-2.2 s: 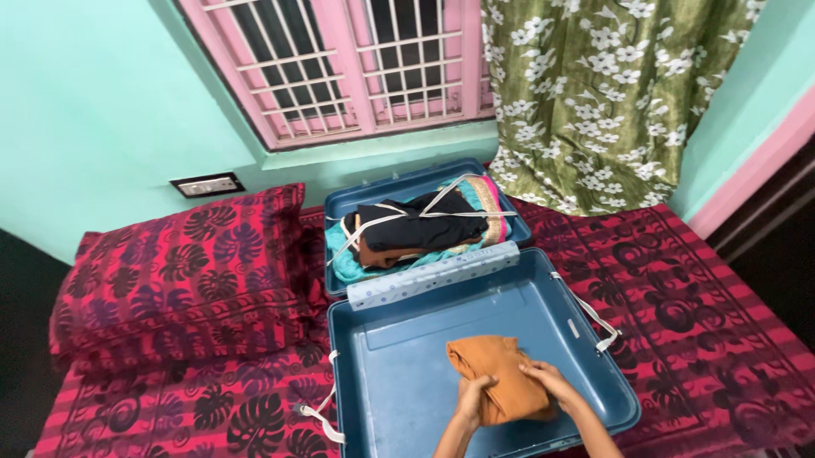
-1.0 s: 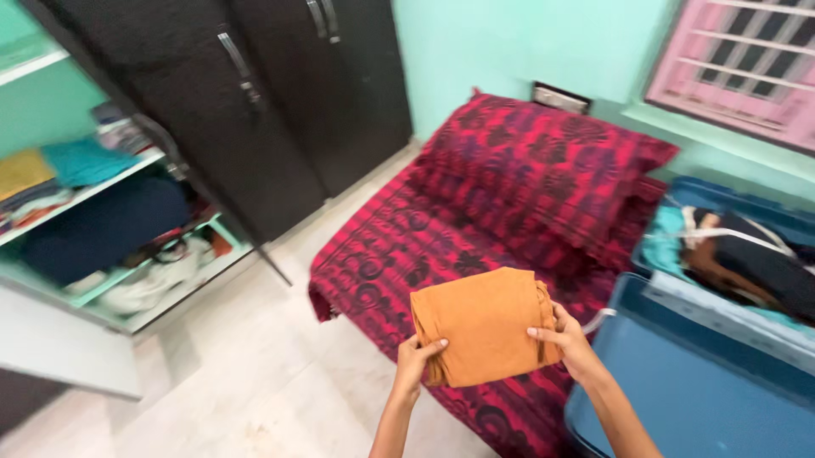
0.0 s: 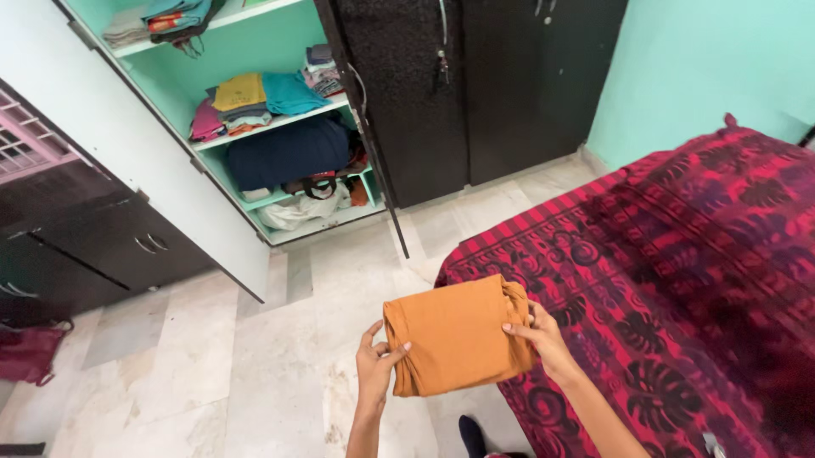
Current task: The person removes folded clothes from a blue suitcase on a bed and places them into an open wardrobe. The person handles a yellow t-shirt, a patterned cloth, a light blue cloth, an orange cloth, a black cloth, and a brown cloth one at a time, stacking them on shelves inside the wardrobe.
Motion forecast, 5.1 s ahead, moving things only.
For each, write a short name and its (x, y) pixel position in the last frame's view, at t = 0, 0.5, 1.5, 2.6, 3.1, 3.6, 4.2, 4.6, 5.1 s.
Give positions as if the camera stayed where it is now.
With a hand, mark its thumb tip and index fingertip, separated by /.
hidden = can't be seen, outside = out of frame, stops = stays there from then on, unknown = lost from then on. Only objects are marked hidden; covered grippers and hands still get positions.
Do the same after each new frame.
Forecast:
folded orange cloth: (457, 335) (419, 274) (353, 217) (290, 163) (271, 143) (252, 110) (250, 97) (257, 104) (257, 93)
left hand: (408, 345)/(383, 321) (373, 278)/(352, 262) (308, 210)/(294, 202) (242, 148)/(235, 147) (227, 133)/(218, 136) (214, 98)/(203, 96) (212, 82)/(204, 76) (223, 83)/(215, 80) (215, 77)/(210, 73)
right hand: (506, 326)/(513, 298) (457, 251)/(465, 231) (373, 189)/(381, 177) (297, 134)/(307, 129) (271, 108)/(279, 105) (256, 79)/(265, 75) (250, 68)/(257, 63) (264, 81)/(268, 78) (268, 84)/(270, 77)

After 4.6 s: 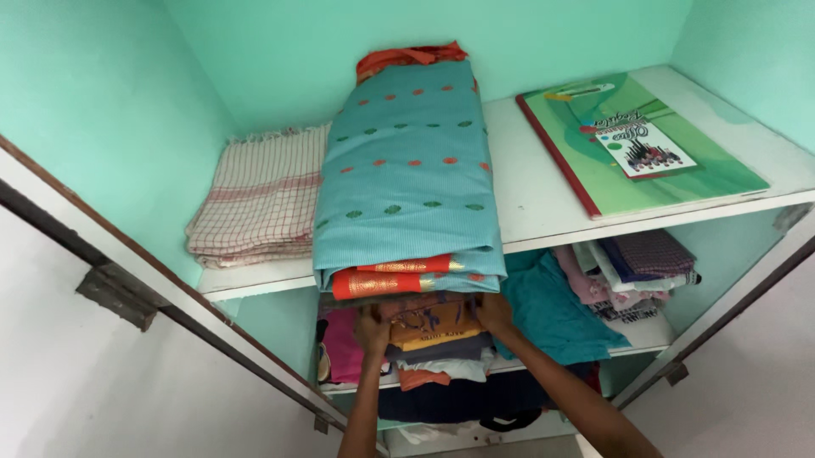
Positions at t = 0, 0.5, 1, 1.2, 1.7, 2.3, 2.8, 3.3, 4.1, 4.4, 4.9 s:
folded orange cloth: (432, 317) (429, 293) (429, 293) (429, 293) (429, 293) (429, 293) (429, 293) hidden hidden hidden hidden
left hand: (391, 304)/(371, 294) (383, 304)/(371, 292) (424, 314)/(420, 304) (466, 335)/(467, 325) outside outside outside outside unknown
right hand: (473, 302)/(475, 289) (493, 320)/(494, 303) (555, 333)/(551, 319) (620, 375)/(612, 359) outside outside outside unknown

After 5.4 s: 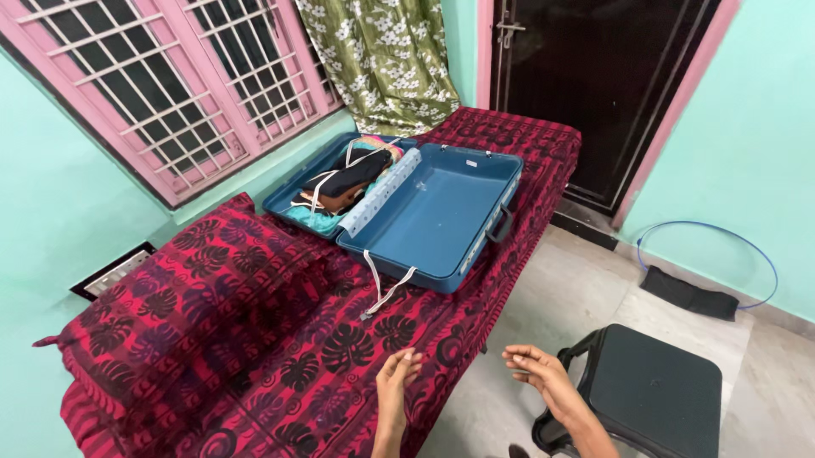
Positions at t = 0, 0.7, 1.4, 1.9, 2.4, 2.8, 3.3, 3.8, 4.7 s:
left hand: (406, 355)/(413, 349) (442, 250)/(446, 249) (449, 209)/(452, 212) (451, 174)/(453, 180) (453, 203)/(445, 216) (439, 201)/(434, 217) (378, 168)/(370, 180) (372, 177)/(357, 183) (363, 177)/(358, 188)
right hand: (519, 356)/(507, 350) (536, 243)/(526, 242) (527, 191)/(519, 203) (501, 160)/(494, 163) (467, 178)/(463, 185) (459, 168)/(455, 178) (414, 153)/(410, 161) (389, 167)/(382, 159) (390, 166)/(385, 163)

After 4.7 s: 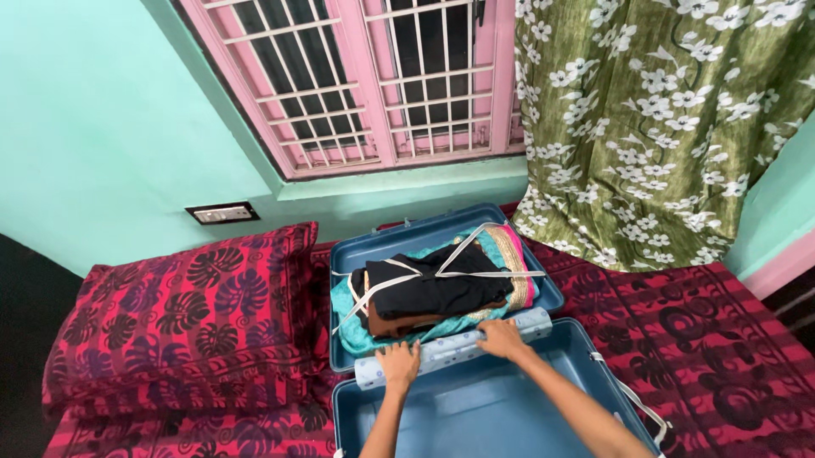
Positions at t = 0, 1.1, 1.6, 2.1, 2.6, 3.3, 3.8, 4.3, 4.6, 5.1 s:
folded black cloth: (436, 282) (436, 282) (436, 282) (436, 282) (436, 282) (436, 282) (435, 285) (436, 288) (442, 282) (446, 351)
white suitcase strap with buckle: (376, 288) (374, 297) (378, 297) (354, 294) (277, 310) (323, 333) stops
white suitcase strap with buckle: (472, 261) (484, 263) (488, 263) (500, 253) (571, 254) (568, 269) stops
left hand: (419, 337)/(406, 343) (419, 282)/(417, 282) (418, 278)/(421, 283) (346, 276)/(350, 275) (212, 313)/(217, 303) (296, 287)/(307, 281) (380, 298)/(367, 300) (396, 288)/(396, 289) (418, 305)/(416, 285) (405, 392)/(410, 359)
right hand: (475, 342)/(477, 327) (433, 281)/(433, 278) (435, 277)/(434, 276) (508, 248)/(506, 244) (622, 235)/(621, 233) (520, 240)/(518, 235) (462, 289)/(455, 289) (456, 306)/(452, 307) (488, 295)/(464, 305) (525, 323)/(493, 306)

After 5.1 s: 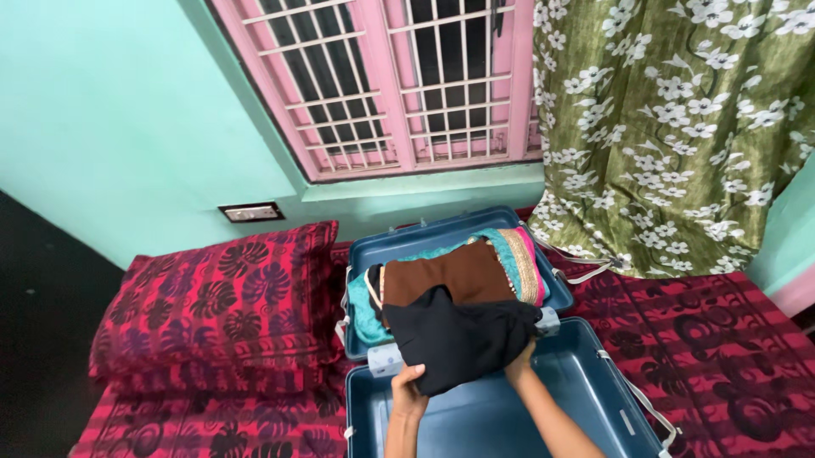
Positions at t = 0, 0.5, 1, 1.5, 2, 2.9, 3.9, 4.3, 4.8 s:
folded black cloth: (460, 338) (445, 366) (408, 430) outside outside outside outside outside outside
left hand: (419, 370)/(425, 341) (376, 439)/(379, 400) outside outside outside outside outside outside outside
right hand: (537, 314)/(507, 297) (526, 317)/(491, 314) (471, 349)/(451, 383) (406, 432)/(398, 436) outside outside outside outside outside

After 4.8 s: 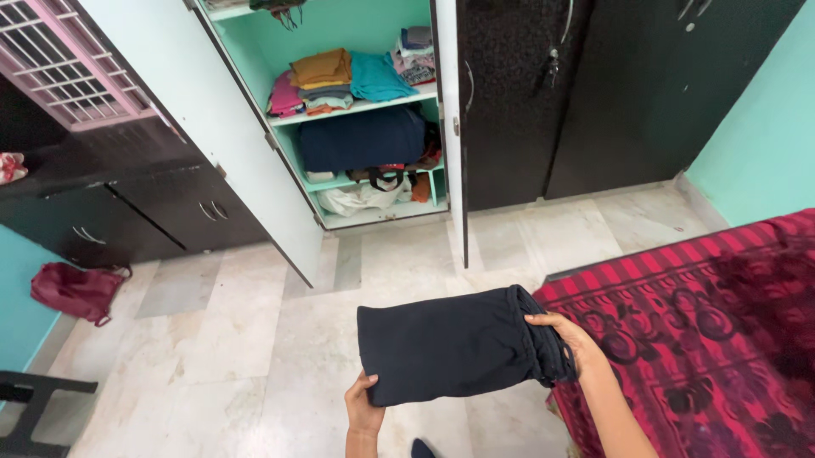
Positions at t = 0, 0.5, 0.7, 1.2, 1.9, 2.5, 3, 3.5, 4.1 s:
folded black cloth: (461, 343) (386, 282) (375, 269) (370, 226) (372, 182) (384, 166) (368, 136) (347, 103) (355, 59)
left hand: (371, 379)/(382, 357) (310, 313)/(322, 300) (305, 294)/(314, 285) (308, 258)/(322, 249) (343, 174)/(359, 162) (353, 157)/(356, 141) (342, 116)/(338, 124) (322, 82)/(332, 81) (316, 64)/(336, 61)
right hand: (529, 321)/(518, 320) (437, 258)/(431, 259) (422, 247)/(418, 250) (410, 197)/(406, 201) (404, 173)/(386, 190) (398, 171)/(381, 178) (382, 136)/(366, 141) (391, 89)/(374, 101) (366, 41)/(370, 45)

